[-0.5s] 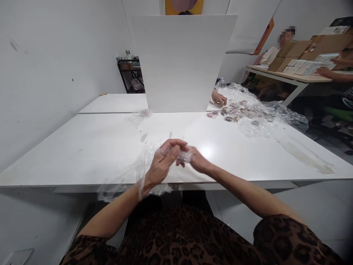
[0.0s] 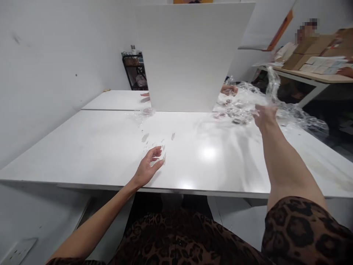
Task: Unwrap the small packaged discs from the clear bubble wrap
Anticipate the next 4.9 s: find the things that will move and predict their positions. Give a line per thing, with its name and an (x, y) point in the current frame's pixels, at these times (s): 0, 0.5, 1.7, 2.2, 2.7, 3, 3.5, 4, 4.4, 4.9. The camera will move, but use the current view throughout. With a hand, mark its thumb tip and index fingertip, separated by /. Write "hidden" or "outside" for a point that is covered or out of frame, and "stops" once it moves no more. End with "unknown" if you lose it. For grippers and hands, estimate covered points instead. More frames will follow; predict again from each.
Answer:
clear plastic wrap sheet: (184, 129) (202, 107) (202, 107) (153, 107) (119, 97) (109, 103) stops
clear plastic wrap sheet: (143, 113) (143, 113) (152, 132) (151, 134) (151, 134) (153, 138) (161, 147) (175, 150) (187, 149) (170, 155)
left hand: (164, 161)/(161, 148) (151, 144)/(151, 136) (159, 144)/(159, 136) (144, 103)/(142, 108) (133, 103)/(119, 99) (151, 142)/(150, 135) (164, 131)/(165, 131) (173, 153)/(173, 141) (167, 152)/(168, 146) (172, 129)/(169, 135)

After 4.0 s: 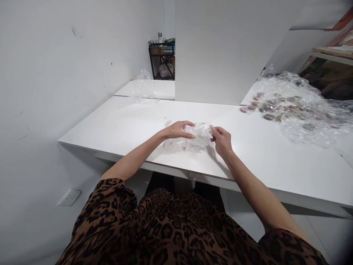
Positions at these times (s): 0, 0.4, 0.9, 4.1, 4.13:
clear plastic wrap sheet: (197, 135) (208, 136) (191, 140) (126, 67) (127, 66)
left hand: (195, 137)/(195, 127) (189, 136)/(189, 132) (195, 116)/(192, 122) (138, 70)/(135, 75) (143, 79)/(138, 81)
right hand: (210, 126)/(212, 133) (224, 124)/(230, 134) (203, 134)/(208, 127) (156, 115)/(156, 113) (157, 116)/(157, 114)

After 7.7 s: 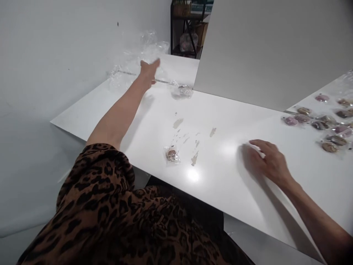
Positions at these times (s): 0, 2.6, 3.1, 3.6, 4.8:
clear plastic wrap sheet: (181, 91) hidden hidden (189, 126) (233, 164)
loose clear plastic wrap sheet: hidden outside (232, 176) hidden (133, 81)
right hand: (247, 150)/(243, 143) outside (260, 193)/(251, 174) (206, 144)/(206, 133) (251, 156)/(252, 156)

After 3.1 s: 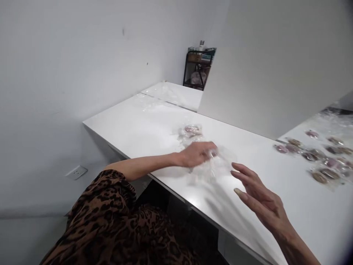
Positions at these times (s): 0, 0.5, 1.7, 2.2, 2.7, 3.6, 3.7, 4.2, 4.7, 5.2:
clear plastic wrap sheet: hidden (190, 138) (221, 171) (209, 157) (210, 128) (220, 85) (210, 91) (156, 92) stops
loose clear plastic wrap sheet: (210, 163) hidden (156, 101) (156, 101) (156, 101) hidden hidden hidden hidden hidden
clear plastic wrap sheet: (189, 132) (189, 132) (189, 132) (189, 132) (189, 132) (189, 132) (189, 132) (189, 132) (176, 131) (200, 152)
packaged brown disc: hidden hidden hidden hidden hidden (197, 166) (197, 166) (197, 166) (201, 159) hidden
packaged golden disc: hidden hidden hidden hidden hidden (210, 188) (210, 188) (210, 179) hidden hidden
right hand: (238, 193)/(232, 176) (203, 154)/(204, 146) (236, 166)/(239, 168) (254, 153)/(248, 156) (278, 142)/(272, 147) (214, 97)/(220, 89) (210, 111)/(218, 99) (213, 187)/(210, 176) (204, 166)/(198, 159) (254, 158)/(261, 150)

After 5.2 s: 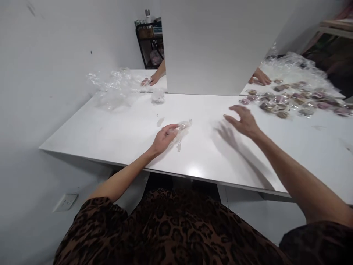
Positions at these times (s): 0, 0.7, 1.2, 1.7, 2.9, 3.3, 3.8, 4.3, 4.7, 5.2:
clear plastic wrap sheet: (180, 130) (180, 133) (191, 126) (186, 110) (216, 52) (240, 71) (275, 99) (325, 139) (152, 73) (116, 79)
packaged pink disc: hidden hidden (182, 135) (185, 132) hidden (205, 124) (223, 124) hidden hidden hidden
packaged tan disc: hidden hidden (190, 131) (192, 131) (192, 149) (200, 136) (223, 127) hidden hidden hidden
left hand: (176, 131)/(178, 127) (187, 131)/(180, 123) (170, 130)/(169, 126) (160, 101)/(159, 105) (192, 152)/(193, 147) (200, 141)/(197, 138) (224, 128)/(222, 123) (297, 154)/(299, 133) (133, 70)/(134, 71) (146, 117)/(143, 113)
right hand: (224, 116)/(228, 108) (198, 127)/(197, 130) (222, 114)/(226, 120) (220, 113)/(226, 109) (255, 38)/(256, 45) unknown

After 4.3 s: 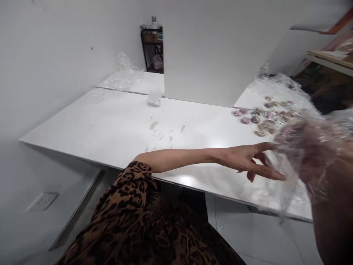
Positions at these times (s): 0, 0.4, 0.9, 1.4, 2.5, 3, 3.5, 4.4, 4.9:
clear plastic wrap sheet: (301, 158) (150, 77) (113, 78) stops
clear plastic wrap sheet: (154, 99) (154, 99) (154, 102) (166, 112) (193, 121) (186, 97) (197, 102) (193, 122) (199, 119)
packaged grey disc: hidden hidden hidden hidden (189, 130) (170, 116) (183, 127) (194, 141) (188, 137)
packaged grey disc: hidden hidden hidden hidden hidden (175, 124) (186, 130) (197, 143) (195, 139)
left hand: (277, 170)/(280, 149) (131, 72)/(132, 72) (140, 119)/(137, 115) (161, 115)/(158, 113) (192, 110)/(188, 115) (178, 80)/(174, 88) unknown
right hand: (292, 124)/(290, 131) (191, 110)/(194, 106) (151, 98)/(151, 93) (168, 102)/(175, 106) (194, 120)/(199, 117) (203, 101)/(205, 107) (197, 104)/(200, 110) (202, 103)/(209, 114) (220, 95)/(222, 106)

